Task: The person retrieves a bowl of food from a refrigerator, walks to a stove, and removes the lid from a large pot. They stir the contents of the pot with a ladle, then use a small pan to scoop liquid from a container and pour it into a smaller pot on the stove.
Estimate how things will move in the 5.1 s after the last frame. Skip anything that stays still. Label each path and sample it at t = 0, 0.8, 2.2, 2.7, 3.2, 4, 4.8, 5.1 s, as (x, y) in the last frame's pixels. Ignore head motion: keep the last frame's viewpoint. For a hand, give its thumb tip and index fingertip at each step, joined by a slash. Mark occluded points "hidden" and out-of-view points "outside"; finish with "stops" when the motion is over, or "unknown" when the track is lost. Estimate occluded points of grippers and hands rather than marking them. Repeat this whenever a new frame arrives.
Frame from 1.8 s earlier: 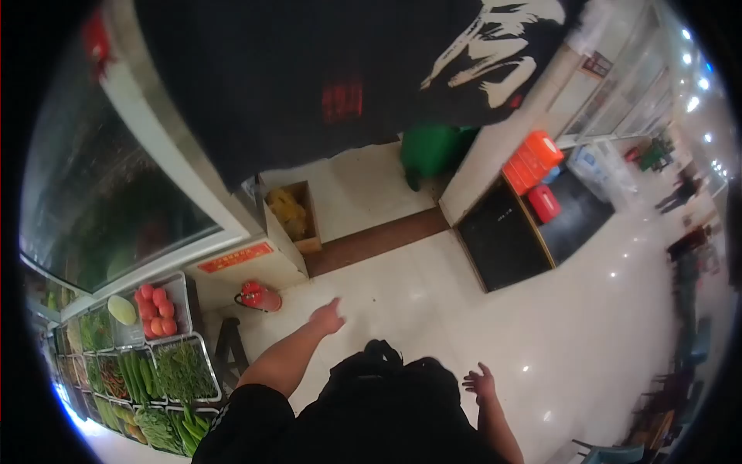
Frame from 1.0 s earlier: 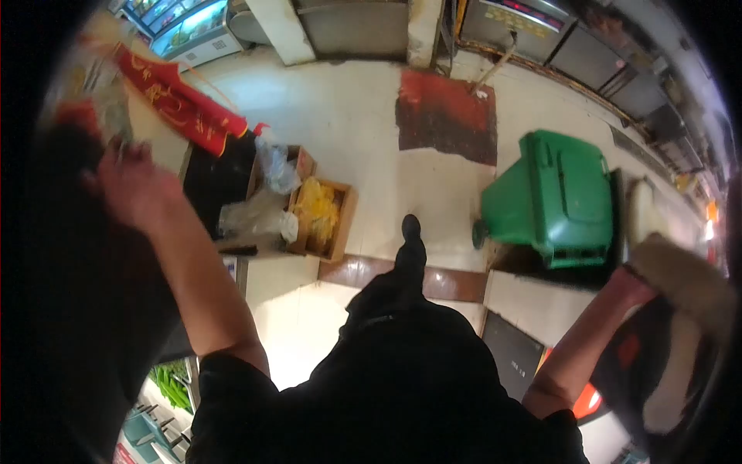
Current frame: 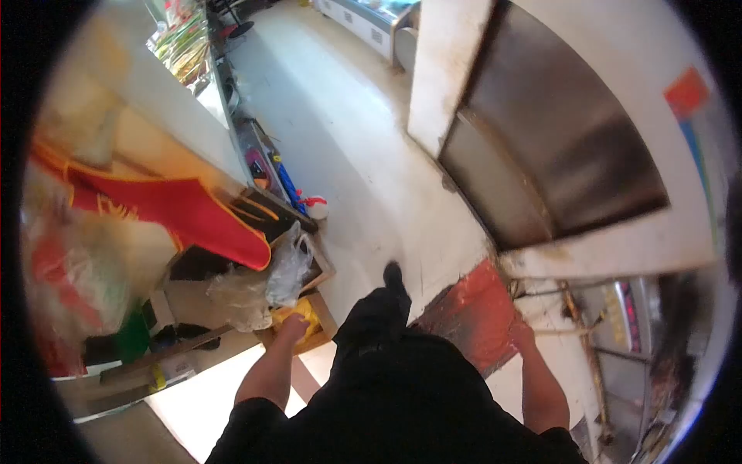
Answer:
sliding glass refrigerator door: hidden (390, 3) (390, 3) outside outside outside stops
left hand: (308, 322)/(302, 319) (311, 108)/(309, 110) outside/(284, 2) outside outside (307, 3)/(306, 7) (304, 17)/(303, 20) (316, 8)/(315, 11)
right hand: (509, 329)/(507, 327) (396, 65)/(399, 69) (406, 9)/(408, 13) outside outside outside outside outside

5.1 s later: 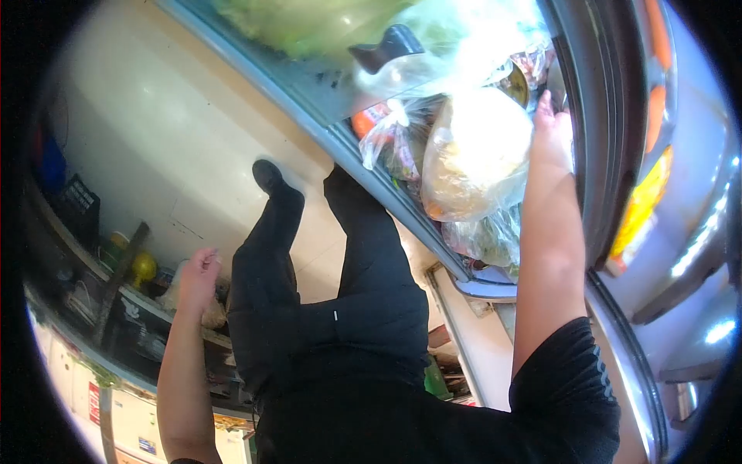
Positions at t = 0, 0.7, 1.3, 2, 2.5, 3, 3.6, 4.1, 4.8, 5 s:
sliding glass refrigerator door: (359, 46) (359, 46) (359, 46) (359, 46) outside (439, 29) (539, 282) (532, 285) hidden hidden
steel bowl of food with spoon: (556, 84) (544, 125) (507, 184) (477, 279) (440, 345) (386, 357) (388, 357) (391, 365) (425, 377) (421, 372)
left hand: (217, 262)/(214, 251) (214, 305)/(208, 291) (210, 333)/(199, 312) (346, 205)/(328, 145) (453, 112)/(429, 93) (472, 165)/(455, 154) (519, 293)/(513, 289) (512, 284)/(502, 275) (451, 334)/(450, 332) (450, 341)/(452, 339)
right hand: (568, 102)/(562, 92) (556, 168)/(557, 158) (520, 240)/(515, 228) (485, 319)/(486, 301) (416, 375)/(419, 363) (368, 375)/(369, 370) (373, 368)/(374, 360) (377, 377)/(375, 371) (414, 384)/(414, 382) (412, 379)/(411, 376)

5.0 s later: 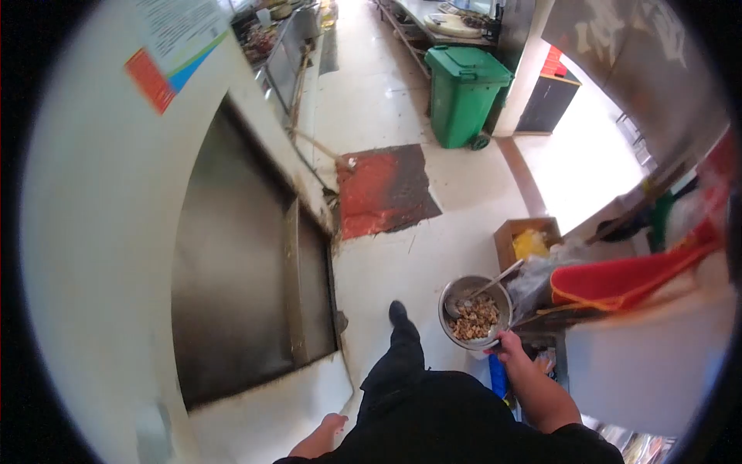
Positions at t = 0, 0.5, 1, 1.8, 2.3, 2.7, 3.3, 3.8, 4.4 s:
steel bowl of food with spoon: (475, 312) (502, 196) (429, 56) (376, 3) outside outside outside outside outside
left hand: (348, 421)/(342, 426) (367, 166)/(361, 166) (348, 170)/(344, 177) (349, 23)/(347, 24) (324, 40)/(322, 44) outside (327, 10)/(325, 12) outside outside
right hand: (495, 336)/(494, 330) (517, 221)/(517, 220) (449, 66)/(448, 67) (389, 6)/(388, 7) outside outside outside outside outside

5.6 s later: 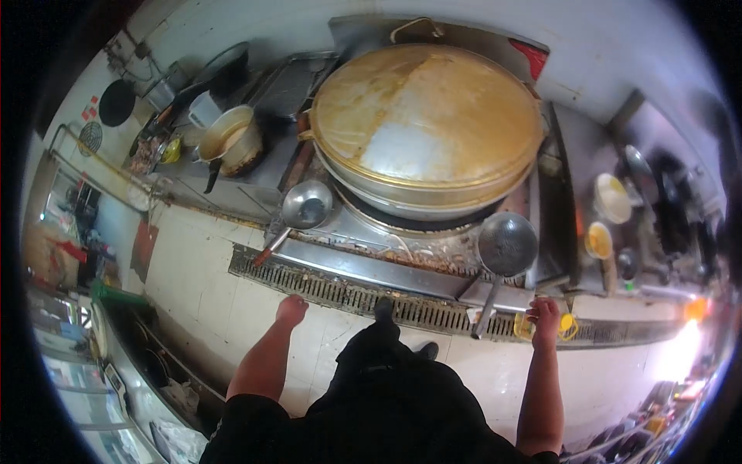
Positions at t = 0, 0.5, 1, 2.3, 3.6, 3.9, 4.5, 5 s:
large stained metal pot lid: (424, 118) (424, 118) (427, 117) (438, 132) (452, 69) (464, 82) (510, 86) (499, 95)
left hand: (306, 305)/(302, 306) (293, 144)/(293, 148) (305, 123)/(303, 131) (307, 108)/(307, 112) (207, 35)/(202, 40) (223, 36)/(224, 35) outside outside
right hand: (541, 302)/(539, 301) (552, 213)/(551, 215) (546, 98)/(546, 103) (566, 94)/(562, 92) (661, 91)/(659, 85) (657, 104)/(655, 96) (607, 131)/(602, 125) (589, 135)/(580, 140)

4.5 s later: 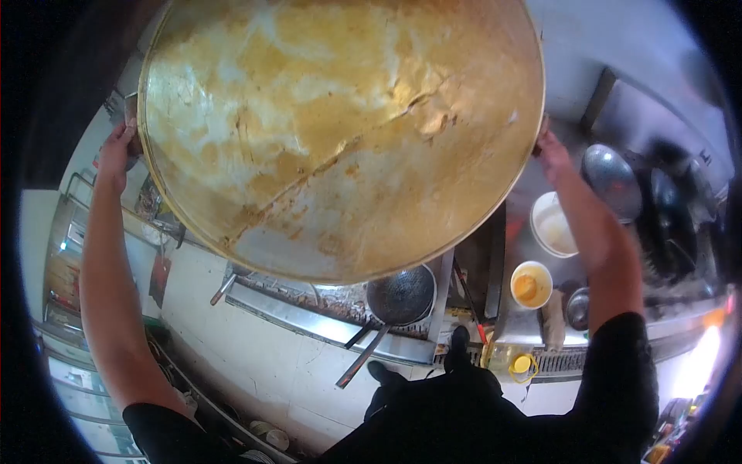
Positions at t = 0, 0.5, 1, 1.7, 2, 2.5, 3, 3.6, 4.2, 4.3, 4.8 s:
large stained metal pot lid: (339, 128) (357, 133) (346, 124) (411, 140) (463, 145) (464, 134) (493, 145) stops
steel ladle with wooden handle: (226, 287) (226, 287) (226, 287) (226, 287) (226, 287) (226, 287) (226, 287) (226, 287) (226, 287) (226, 287) (232, 270)
left hand: (133, 120)/(137, 121) (192, 85)/(190, 86) (195, 90)/(196, 81) outside/(350, 4) outside outside unknown
right hand: (538, 133)/(533, 125) (522, 143)/(512, 152) (515, 119)/(498, 131) (540, 184)/(540, 170) (564, 237)/(565, 220) (587, 260)/(584, 247) unknown

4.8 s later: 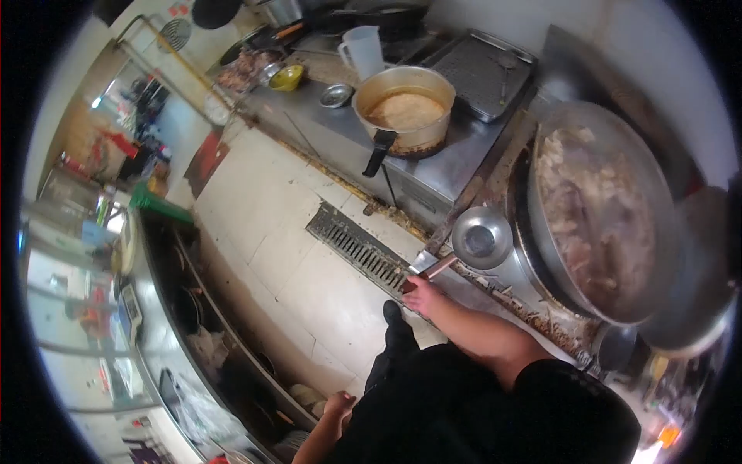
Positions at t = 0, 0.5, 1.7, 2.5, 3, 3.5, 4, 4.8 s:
steel ladle with wooden handle: (467, 247) (475, 222) (596, 200) (645, 236) (609, 290) (612, 251) (656, 207) (627, 249)
left hand: (352, 395)/(347, 397) (301, 285)/(300, 290) (396, 329)/(395, 332) (392, 319)/(390, 319) (381, 325)/(382, 325) (384, 322)/(384, 321) (384, 324)/(384, 322) (377, 320)/(378, 319)
right hand: (410, 277)/(408, 290) (463, 306)/(458, 303) (620, 236)/(621, 221) (646, 284)/(648, 283) (625, 304)/(630, 307) (625, 279)/(628, 284) (652, 276)/(655, 278) (632, 295)/(639, 287)

